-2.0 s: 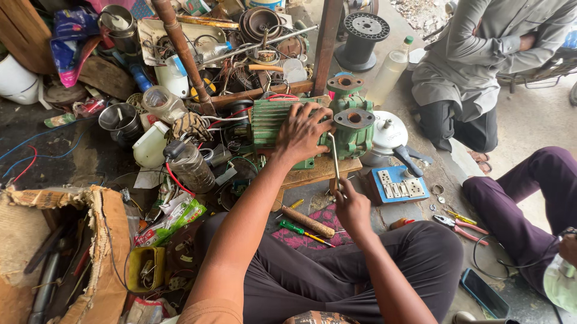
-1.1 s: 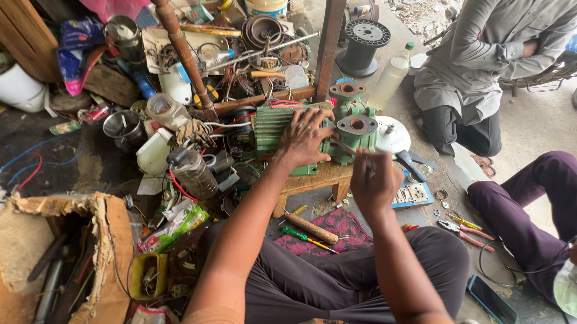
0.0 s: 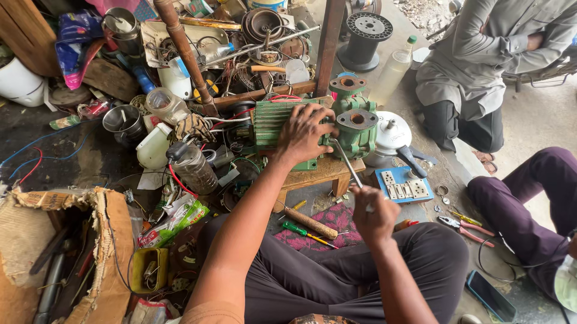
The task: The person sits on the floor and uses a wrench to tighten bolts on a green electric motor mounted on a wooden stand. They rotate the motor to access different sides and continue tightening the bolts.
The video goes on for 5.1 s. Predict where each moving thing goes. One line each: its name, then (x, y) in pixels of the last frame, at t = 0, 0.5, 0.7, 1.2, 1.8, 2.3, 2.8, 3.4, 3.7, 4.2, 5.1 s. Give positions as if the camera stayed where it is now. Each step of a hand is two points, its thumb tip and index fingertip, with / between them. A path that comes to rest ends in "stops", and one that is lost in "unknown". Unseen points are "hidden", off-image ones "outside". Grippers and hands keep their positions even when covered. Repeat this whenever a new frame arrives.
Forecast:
steel ring wrench: (349, 166) (336, 164) (336, 161) (339, 162) (341, 138) (340, 163) (342, 157) (344, 149) (345, 162) (339, 159) (346, 138)
left hand: (331, 152)/(333, 138) (331, 148)/(331, 133) (329, 144)/(331, 128) (326, 146)/(331, 126) (326, 146)/(330, 127) (329, 146)/(332, 125) (328, 146)/(330, 126) (327, 146)/(328, 134) (329, 147)/(331, 133) (329, 145)/(335, 124) (329, 148)/(334, 126)
right hand: (356, 185)/(367, 200) (335, 189)/(342, 171) (336, 184)/(342, 165) (338, 189)/(343, 168) (351, 134)/(360, 141) (342, 190)/(348, 195) (348, 117)/(359, 126) (358, 153)/(372, 168) (347, 183)/(353, 193) (341, 182)/(344, 166) (358, 132)/(364, 140)

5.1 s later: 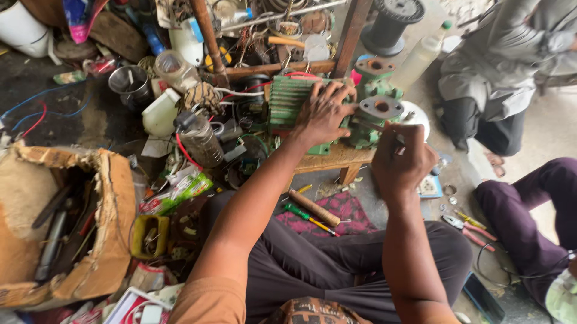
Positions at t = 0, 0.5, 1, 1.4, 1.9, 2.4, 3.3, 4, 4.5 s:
steel ring wrench: (374, 127) (353, 150) (358, 150) (365, 136) (352, 151) (348, 148) (364, 140) (361, 147) (350, 149)
left hand: (348, 136)/(357, 112) (349, 134)/(354, 115) (335, 143)/(357, 112) (335, 142)/(355, 116) (335, 141)/(355, 122) (339, 148)/(356, 113) (338, 146)/(353, 120) (342, 144)/(357, 115) (339, 140)/(357, 107)
right hand: (389, 122)/(394, 132) (347, 174)/(355, 161) (357, 178)/(362, 159) (372, 156)/(373, 137) (345, 178)/(354, 158) (340, 173)/(350, 153) (376, 177)/(376, 142) (365, 172)/(371, 157) (342, 171)/(351, 157)

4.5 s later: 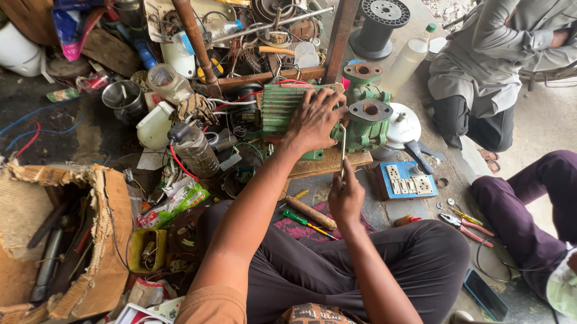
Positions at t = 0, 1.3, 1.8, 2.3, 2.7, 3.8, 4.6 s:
green electric motor pump: (323, 112) (321, 112) (328, 111) (323, 114) (314, 121) (310, 111) (314, 113)
steel ring wrench: (343, 151) (346, 145) (374, 107) (401, 71) (352, 129) (328, 171) (317, 167)
left hand: (332, 143)/(347, 110) (330, 147)/(343, 114) (295, 116)/(277, 107) (290, 111)/(281, 102) (285, 78)/(271, 59) (318, 146)/(304, 135) (312, 181)/(305, 166)
right hand: (337, 174)/(344, 159) (347, 175)/(352, 153) (397, 184)/(389, 182) (385, 77)/(370, 89) (365, 152)/(367, 140) (342, 183)/(337, 165) (330, 186)/(328, 179)

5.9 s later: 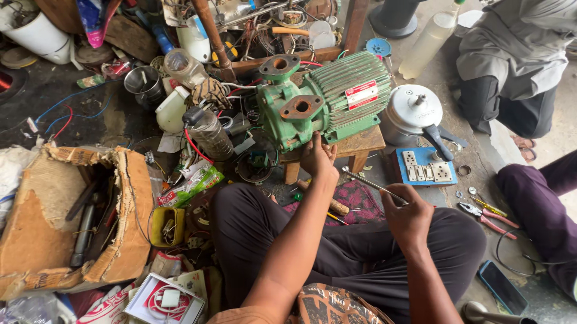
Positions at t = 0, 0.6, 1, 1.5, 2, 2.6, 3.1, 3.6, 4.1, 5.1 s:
steel ring wrench: (373, 185) (337, 145) (321, 133) (323, 152) (353, 179) (351, 191) (356, 190) (357, 185) (368, 182) (327, 139)
left hand: (316, 133)/(320, 138) (311, 140)/(316, 139) (320, 142)/(317, 133) (318, 156)/(316, 131) (321, 138)/(321, 135) (312, 130)/(319, 134) (314, 130)/(315, 131) (315, 131)/(315, 129) (314, 130)/(317, 132) (314, 146)/(317, 134)
right hand: (382, 191)/(387, 188) (348, 149)/(353, 149) (326, 137)/(335, 141) (326, 172)/(330, 169) (353, 193)/(352, 189) (350, 202)/(349, 198) (355, 200)/(361, 195) (357, 198)/(360, 198) (366, 197)/(373, 183) (336, 142)/(333, 138)

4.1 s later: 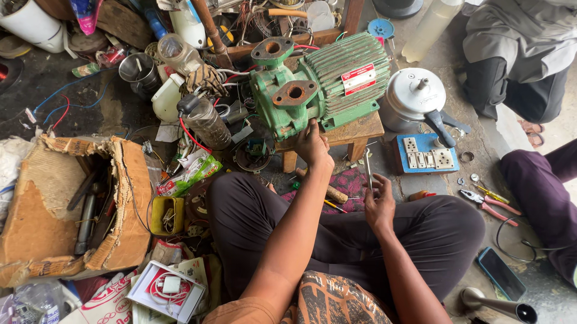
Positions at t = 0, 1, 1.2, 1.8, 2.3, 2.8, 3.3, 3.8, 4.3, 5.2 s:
steel ring wrench: (369, 172) (324, 128) (324, 139) (329, 152) (322, 130) (320, 125) (329, 147) (327, 135) stops
left hand: (313, 120)/(316, 122) (312, 136)/(316, 124) (307, 136)/(318, 125) (323, 141)/(318, 126) (310, 136)/(314, 125) (310, 138)/(317, 124) (320, 144)/(317, 124) (313, 141)/(314, 125) (309, 136)/(318, 125) (318, 143)/(314, 125)
right hand: (367, 187)/(374, 174) (333, 132)/(330, 128) (335, 157)/(330, 149) (334, 179)/(334, 175) (334, 140)/(334, 136) (330, 132)/(334, 133) (335, 168)/(337, 168) (340, 145)/(343, 148) (339, 152)/(344, 158) (344, 150)/(345, 152)

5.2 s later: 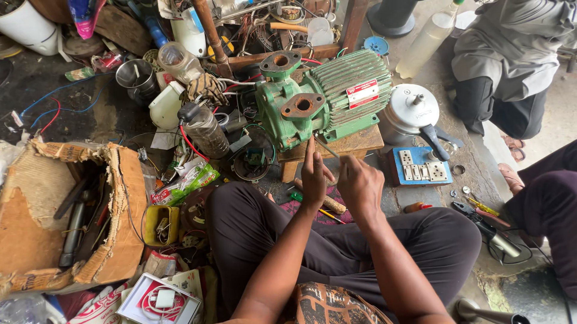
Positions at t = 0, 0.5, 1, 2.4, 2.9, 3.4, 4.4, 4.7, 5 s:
steel ring wrench: (328, 148) (314, 132) (327, 157) (324, 160) (327, 154) (321, 140) (320, 161) (329, 155) (325, 144)
left hand: (317, 152)/(312, 134) (307, 153)/(310, 135) (303, 155)/(310, 144) (303, 155)/(312, 141) (301, 157)/(309, 149) (301, 153)/(309, 144) (306, 159)/(306, 140) (309, 156)/(311, 136) (307, 157)/(311, 137)
right hand: (343, 160)/(343, 163) (319, 140)/(322, 133) (338, 178)/(340, 182) (330, 183)/(332, 186) (338, 169)/(338, 173) (332, 149)/(333, 149) (332, 183)/(335, 185) (340, 172)/(340, 169) (335, 157)/(334, 153)

